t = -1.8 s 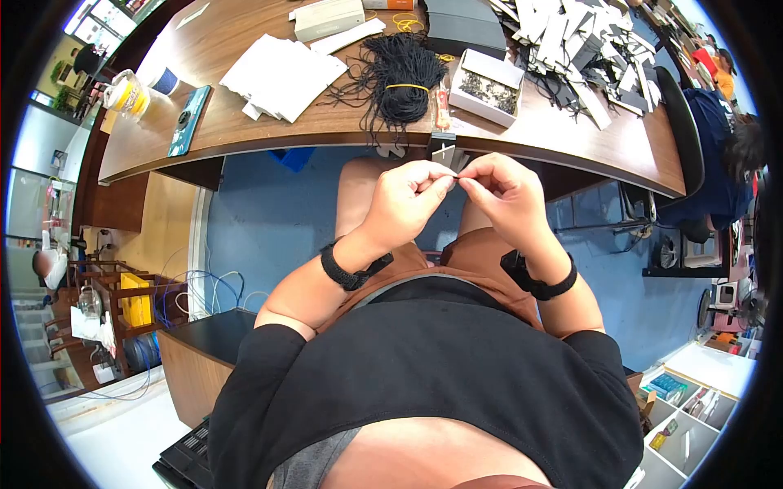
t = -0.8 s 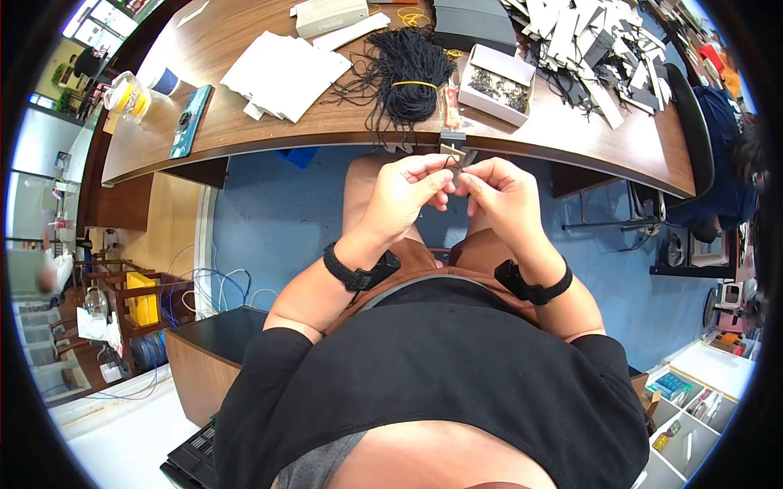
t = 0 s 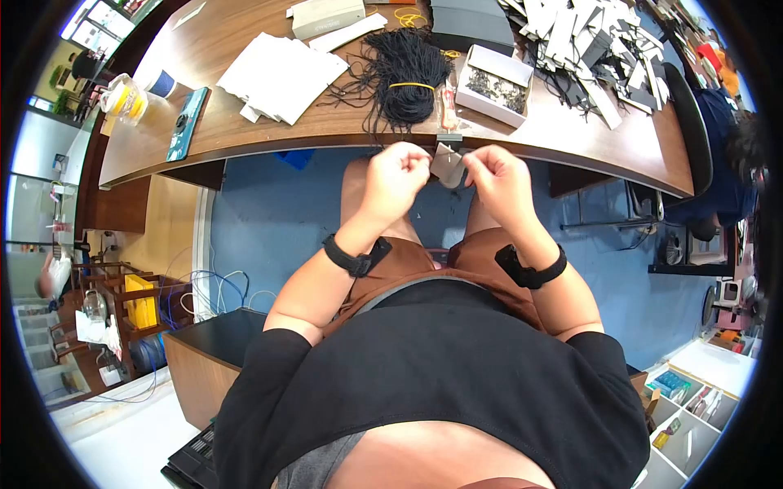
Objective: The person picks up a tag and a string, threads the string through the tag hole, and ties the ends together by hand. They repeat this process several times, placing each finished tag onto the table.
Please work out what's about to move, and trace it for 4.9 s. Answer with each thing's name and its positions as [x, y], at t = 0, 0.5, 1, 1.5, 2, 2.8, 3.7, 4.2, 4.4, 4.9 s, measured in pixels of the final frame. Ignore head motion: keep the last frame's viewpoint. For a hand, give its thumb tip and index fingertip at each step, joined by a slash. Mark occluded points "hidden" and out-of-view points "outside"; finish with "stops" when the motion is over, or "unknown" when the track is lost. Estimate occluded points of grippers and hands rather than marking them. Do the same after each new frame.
white paper tag: [445, 164] [445, 164] [453, 158] [440, 158] [441, 164] [443, 176] [428, 197] [441, 222] [447, 234] [440, 224]
black string: [447, 158] [450, 163] [451, 168] [448, 171] [449, 169] [443, 179] [427, 187] [428, 189] [435, 193] [468, 183]
left hand: [429, 168]/[431, 166] [431, 164]/[431, 166] [447, 175]/[450, 174] [446, 179]/[450, 181] [445, 182]/[450, 181] [438, 190]/[442, 191] [420, 192]/[423, 191] [430, 193]/[433, 192] [428, 190]/[433, 193] [453, 199]/[463, 183]
right hand: [467, 160]/[467, 165] [469, 171]/[469, 176] [467, 167]/[471, 166] [458, 168]/[454, 149] [460, 170]/[455, 147] [452, 178]/[454, 170] [464, 180]/[438, 172] [435, 215]/[432, 190] [441, 207]/[437, 191] [465, 182]/[456, 183]

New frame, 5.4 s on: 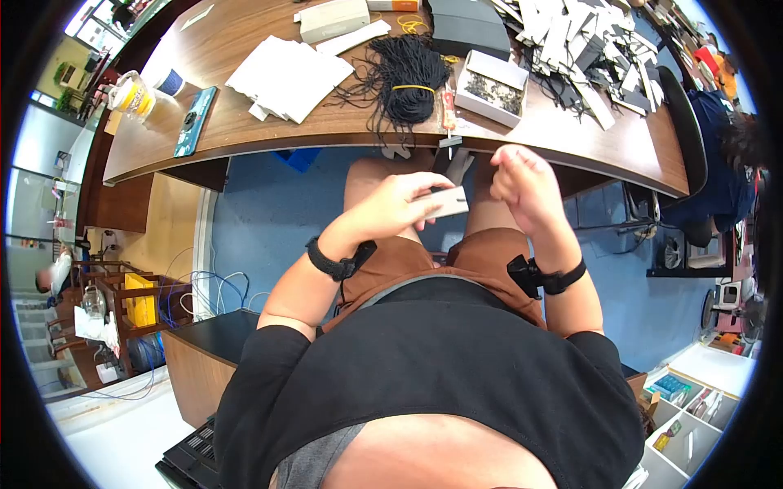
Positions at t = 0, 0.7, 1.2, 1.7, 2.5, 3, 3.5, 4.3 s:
white paper tag: [443, 203] [527, 129] hidden hidden hidden hidden hidden hidden
white paper tag: hidden [277, 92] [447, 167] [449, 185] [434, 164] [445, 147] stops
black string: hidden hidden hidden hidden hidden [425, 127] [426, 171] [448, 185]
left hand: [443, 203]/[451, 190] [303, 106]/[294, 97] [439, 202]/[430, 168] [444, 184]/[441, 180] [437, 159]/[430, 165] [424, 162]/[426, 174] [429, 159]/[441, 168] [448, 168]/[468, 172]
right hand: [504, 155]/[495, 162] [516, 133]/[523, 111] [447, 182]/[438, 180] [451, 194]/[457, 200] [445, 144]/[456, 156] [428, 106]/[431, 103] [461, 169]/[446, 176] [450, 184]/[443, 201]

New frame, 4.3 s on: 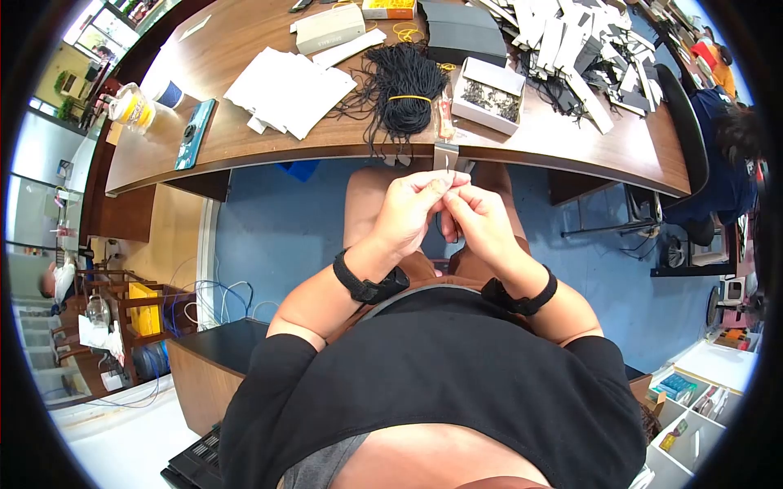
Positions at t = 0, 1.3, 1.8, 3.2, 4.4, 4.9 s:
black string: [445, 196] [443, 169] [445, 173] [443, 172] [447, 182] [449, 189]
left hand: [445, 180]/[465, 183] [441, 169]/[450, 171] [443, 174]/[450, 176] [439, 174]/[445, 175] [431, 179]/[432, 196] [453, 196]/[457, 192]
right hand: [448, 195]/[441, 212] [510, 95]/[512, 93] [506, 87]/[507, 85] [453, 174]/[449, 166] [471, 188]/[469, 181] [460, 191]/[458, 183]

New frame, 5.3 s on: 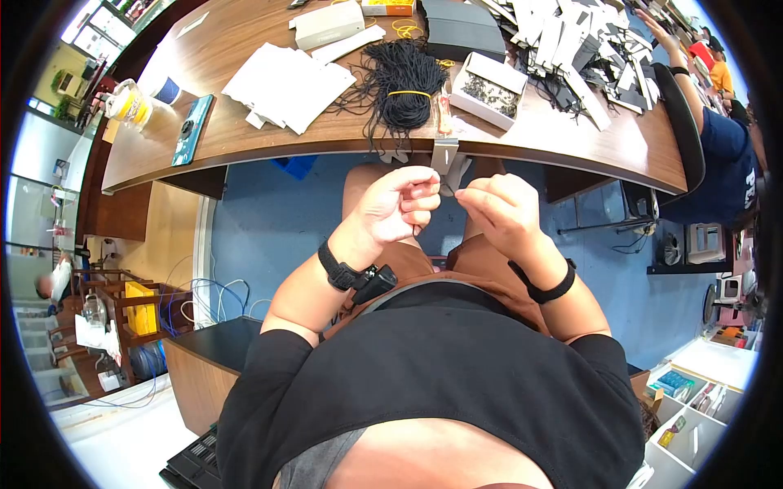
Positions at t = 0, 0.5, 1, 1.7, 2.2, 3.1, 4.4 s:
left hand: [427, 167]/[434, 180] [454, 194]/[458, 185] [453, 198]/[455, 190] [448, 190]/[448, 186] [445, 189]/[445, 186] [440, 183]/[446, 182] [448, 183]/[449, 181]
right hand: [469, 205]/[467, 196] [466, 191]/[466, 182] [461, 197]/[469, 192] [459, 182]/[470, 204] [454, 193]/[457, 191] [455, 186]/[459, 179] [462, 178]/[451, 169]

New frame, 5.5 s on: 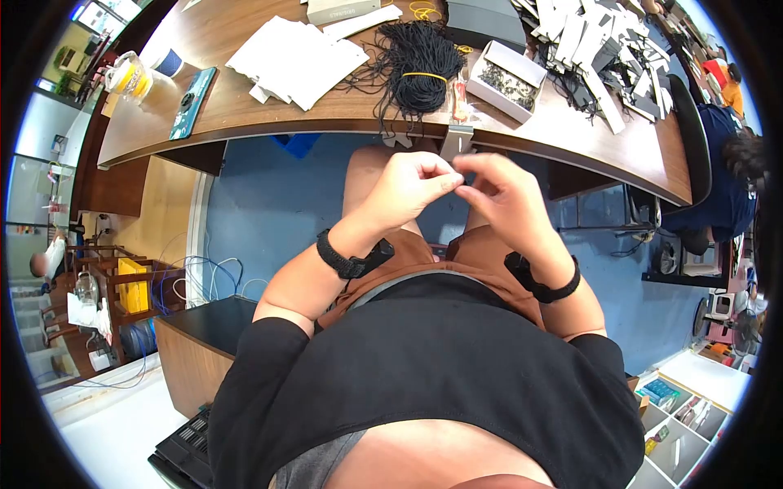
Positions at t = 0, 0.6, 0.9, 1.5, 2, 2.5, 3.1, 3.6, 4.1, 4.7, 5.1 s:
white paper tag: [458, 144] [458, 144] [458, 144] [458, 144] [451, 147] [449, 153] [451, 154] [456, 155] [453, 162] [448, 179] [440, 185]
black string: [462, 182] [457, 180] [455, 167] [454, 174] [461, 163] [461, 165] [454, 174] [449, 190] [443, 193] [446, 182] [448, 175]
left hand: [454, 174]/[457, 176] [451, 175]/[452, 178] [449, 165]/[446, 166] [448, 159]/[452, 155] [457, 171]/[459, 168] [457, 173]/[460, 172] [458, 174]/[463, 171] [452, 177]/[456, 175] [451, 177]/[455, 177] [450, 192]/[453, 196] [431, 184]/[433, 188]
right hand: [463, 189]/[461, 164] [463, 183]/[463, 166] [463, 175]/[466, 157] [461, 168]/[463, 173] [475, 159]/[468, 134] [475, 166]/[468, 145] [469, 163]/[466, 145] [464, 162]/[464, 143] [468, 159]/[473, 148] [461, 169]/[465, 164] [488, 148]/[481, 155]

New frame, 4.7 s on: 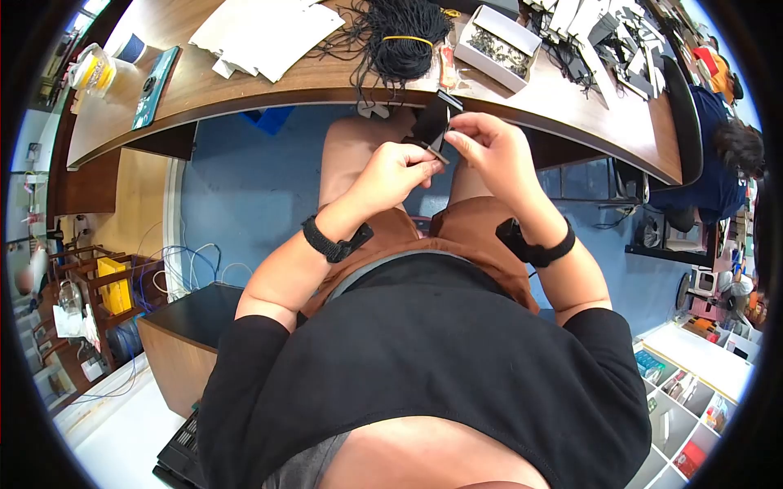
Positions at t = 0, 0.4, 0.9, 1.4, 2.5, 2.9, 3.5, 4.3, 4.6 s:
white paper tag: hidden hidden hidden hidden [246, 50] [443, 136] [433, 128] [448, 114] [448, 114]
left hand: [438, 166]/[440, 170] [417, 158]/[418, 162] [424, 151]/[429, 154] [456, 213]/[453, 191] [284, 63]/[270, 57] [426, 166]/[418, 143] [429, 113]/[419, 116] [409, 89]/[437, 113] [426, 113]/[438, 134]
right hand: [450, 141]/[454, 135] [481, 118]/[473, 126] [433, 170]/[442, 156] [465, 172]/[455, 170] [597, 72]/[602, 50] [451, 137]/[438, 138] [450, 139]/[457, 145] [426, 169]/[427, 165] [451, 153]/[439, 159]

